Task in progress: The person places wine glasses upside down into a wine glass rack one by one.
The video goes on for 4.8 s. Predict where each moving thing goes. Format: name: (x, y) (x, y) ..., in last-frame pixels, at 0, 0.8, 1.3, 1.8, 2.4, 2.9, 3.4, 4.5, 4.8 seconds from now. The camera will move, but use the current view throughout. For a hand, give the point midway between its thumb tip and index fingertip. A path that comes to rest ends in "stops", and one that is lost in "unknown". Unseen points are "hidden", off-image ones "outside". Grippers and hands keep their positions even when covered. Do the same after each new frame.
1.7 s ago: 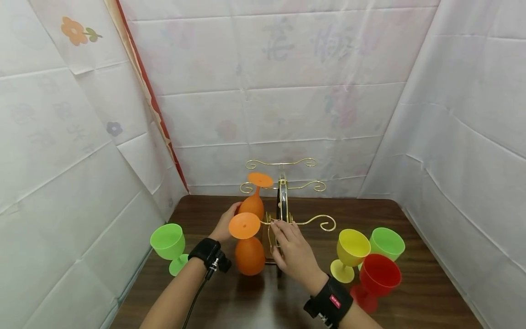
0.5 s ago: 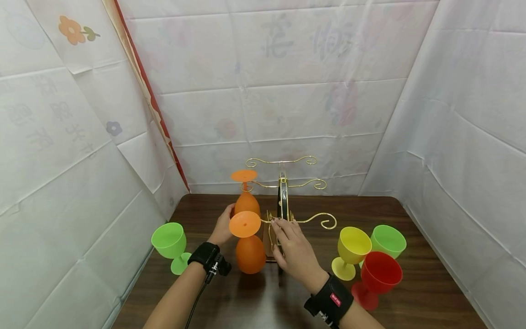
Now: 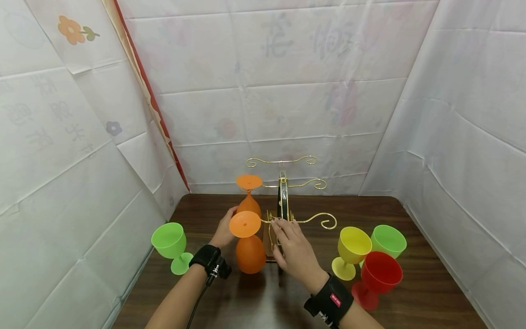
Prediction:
left hand: (236, 215) (237, 215) (236, 216) (226, 226) (218, 237) (214, 251) (191, 255) (162, 244) (164, 241)

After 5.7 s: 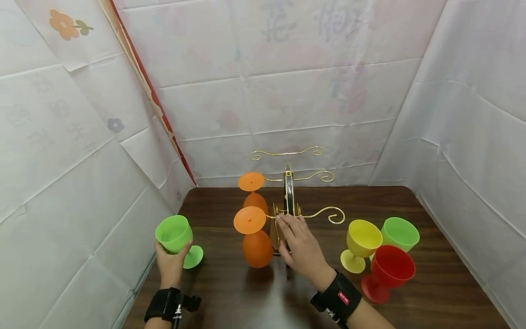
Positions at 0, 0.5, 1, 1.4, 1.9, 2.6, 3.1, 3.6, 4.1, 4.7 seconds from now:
green plastic wine glass: (178, 239) (192, 249) (216, 261) (233, 272) (251, 279) (281, 273) (294, 272) (297, 275) (296, 291) (297, 292)
left hand: (169, 237) (185, 248) (210, 263) (225, 273) (245, 278) (275, 273) (286, 272) (286, 273) (266, 267) (281, 288)
right hand: (272, 230) (272, 230) (272, 230) (272, 230) (273, 233) (291, 268) (295, 274) (295, 277) (298, 294) (294, 311)

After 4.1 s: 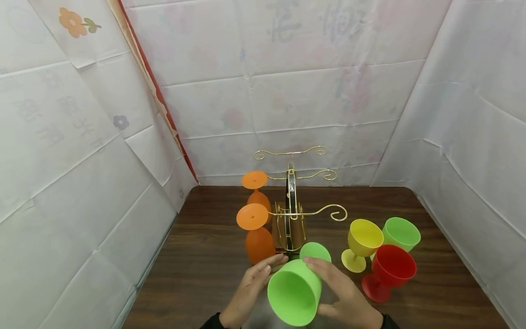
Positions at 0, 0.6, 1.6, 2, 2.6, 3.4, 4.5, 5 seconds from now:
green plastic wine glass: (298, 286) (299, 287) (288, 275) (299, 275) (295, 273) (229, 259) (207, 215) (219, 199)
left hand: (269, 263) (283, 282) (275, 271) (284, 281) (280, 282) (221, 267) (198, 223) (209, 204)
right hand: (300, 288) (296, 304) (312, 272) (299, 280) (292, 281) (277, 235) (281, 224) (282, 224)

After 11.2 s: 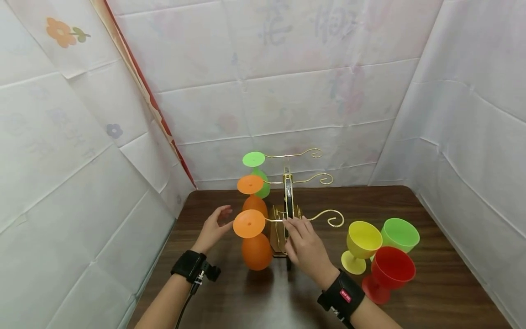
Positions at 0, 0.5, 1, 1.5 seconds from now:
left hand: (226, 215) (227, 232) (228, 254) unknown

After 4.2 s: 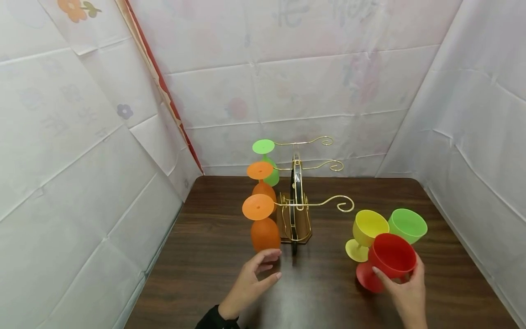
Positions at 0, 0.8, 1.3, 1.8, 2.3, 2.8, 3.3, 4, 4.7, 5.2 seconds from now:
red plastic wine glass: (389, 260) (324, 274) (313, 281) (315, 286) (319, 292) (317, 291) (316, 289) (325, 282) (312, 275) (323, 270)
left hand: (274, 263) (292, 273) (300, 280) (304, 286) (311, 306) (320, 320) (319, 327) (295, 297) (299, 281) (306, 273)
right hand: (386, 258) (318, 274) (306, 281) (311, 285) (326, 279) (322, 283) (320, 282) (324, 277) (309, 282) (317, 275)

